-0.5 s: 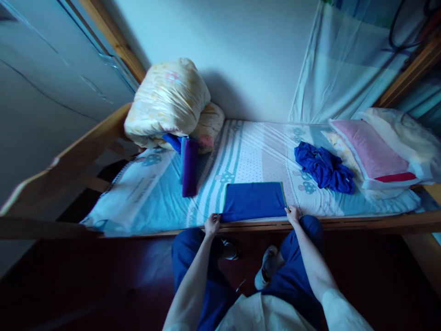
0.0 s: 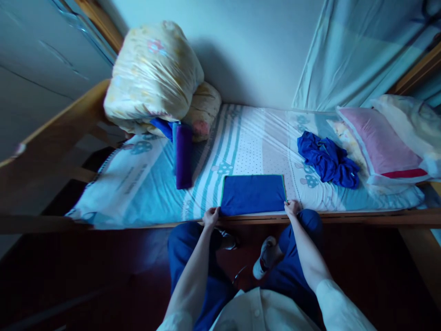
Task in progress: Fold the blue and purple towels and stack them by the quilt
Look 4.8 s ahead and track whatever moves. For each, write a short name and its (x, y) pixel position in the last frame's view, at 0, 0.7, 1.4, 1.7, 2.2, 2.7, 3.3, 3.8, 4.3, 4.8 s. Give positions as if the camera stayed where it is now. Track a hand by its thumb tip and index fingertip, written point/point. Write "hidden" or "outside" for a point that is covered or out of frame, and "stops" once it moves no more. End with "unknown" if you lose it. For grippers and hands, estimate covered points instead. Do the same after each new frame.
left hand: (217, 206)/(218, 210) (217, 206)/(217, 203) (226, 210)/(229, 204) (225, 210)/(229, 206) (222, 215)/(226, 212) (217, 209)/(221, 204) (220, 202)/(220, 205) (220, 203)/(219, 205) (220, 203)/(219, 205) (222, 206)/(221, 199)
right hand: (285, 202)/(284, 203) (289, 202)/(288, 198) (279, 207)/(276, 200) (281, 207)/(277, 205) (283, 209)/(279, 210) (283, 203)/(283, 199) (279, 198)/(285, 198) (280, 199)/(286, 197) (279, 198)/(286, 196) (282, 199)/(282, 191)

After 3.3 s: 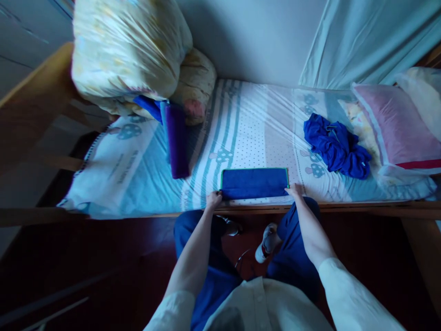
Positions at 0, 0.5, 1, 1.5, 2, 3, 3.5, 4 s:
left hand: (220, 192)/(220, 194) (220, 192)/(220, 194) (220, 192)/(220, 194) (223, 195)/(221, 188) (228, 196)/(232, 187) (218, 202)/(223, 194) (221, 194)/(218, 193) (220, 195)/(217, 192)
right hand: (282, 188)/(288, 187) (283, 188)/(289, 186) (282, 187)/(289, 186) (286, 189)/(285, 181) (282, 193)/(277, 186) (285, 193)/(284, 188) (281, 190)/(286, 187) (283, 188)/(287, 184)

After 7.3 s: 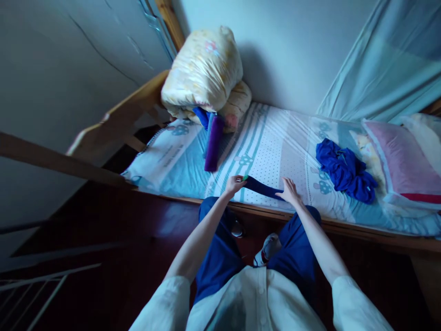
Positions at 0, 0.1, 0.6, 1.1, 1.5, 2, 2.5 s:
blue towel with green trim: (263, 188) (264, 186) (251, 169) (199, 147) (200, 148) (202, 150) (202, 155)
right hand: (276, 192)/(279, 178) (268, 189)/(271, 172) (239, 161)/(245, 161) (168, 137)/(180, 138) (173, 137)/(183, 138) (176, 140)/(186, 140) (222, 177)/(233, 165)

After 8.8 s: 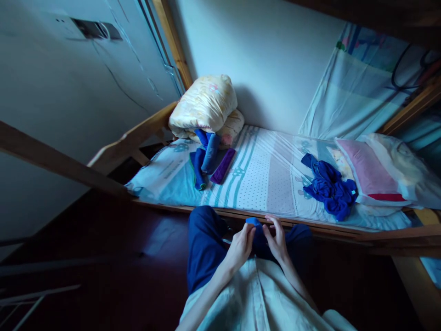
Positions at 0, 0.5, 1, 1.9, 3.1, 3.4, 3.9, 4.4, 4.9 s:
royal blue towel with white tag: (257, 235) (251, 238) (245, 244) (267, 207) (266, 231) (267, 226) (269, 166) (264, 177) (262, 190)
left hand: (254, 229)/(256, 232) (250, 228)/(247, 235) (215, 247)/(210, 246) (195, 192)/(203, 190) (192, 218)/(193, 219) (203, 204)/(202, 208) (207, 149)/(212, 150) (216, 183)/(223, 181) (217, 203)/(221, 202)
right hand: (264, 225)/(264, 218) (258, 235)/(254, 235) (292, 243)/(287, 245) (345, 206)/(339, 204) (356, 234)/(355, 235) (339, 222)/(340, 223) (334, 169)/(331, 166) (311, 186)/(308, 185) (307, 209)/(304, 210)

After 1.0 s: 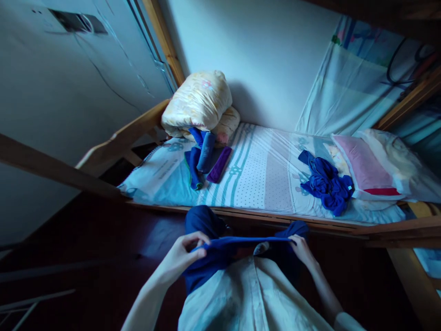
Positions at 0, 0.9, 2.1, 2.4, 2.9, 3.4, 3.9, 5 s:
royal blue towel with white tag: (243, 243) (264, 205) (264, 229) (264, 224) (265, 164) (261, 175) (259, 188) (257, 192)
left hand: (211, 247)/(206, 246) (190, 192)/(198, 189) (188, 218)/(189, 220) (199, 204)/(198, 207) (201, 148)/(206, 149) (212, 182)/(220, 180) (214, 202)/(218, 201) (219, 169)/(224, 164)
right hand: (290, 240)/(285, 241) (341, 201)/(335, 200) (352, 229)/(351, 230) (336, 217)/(337, 218) (331, 165)/(328, 162) (308, 183)/(305, 182) (305, 206)/(302, 206) (276, 199)/(280, 192)

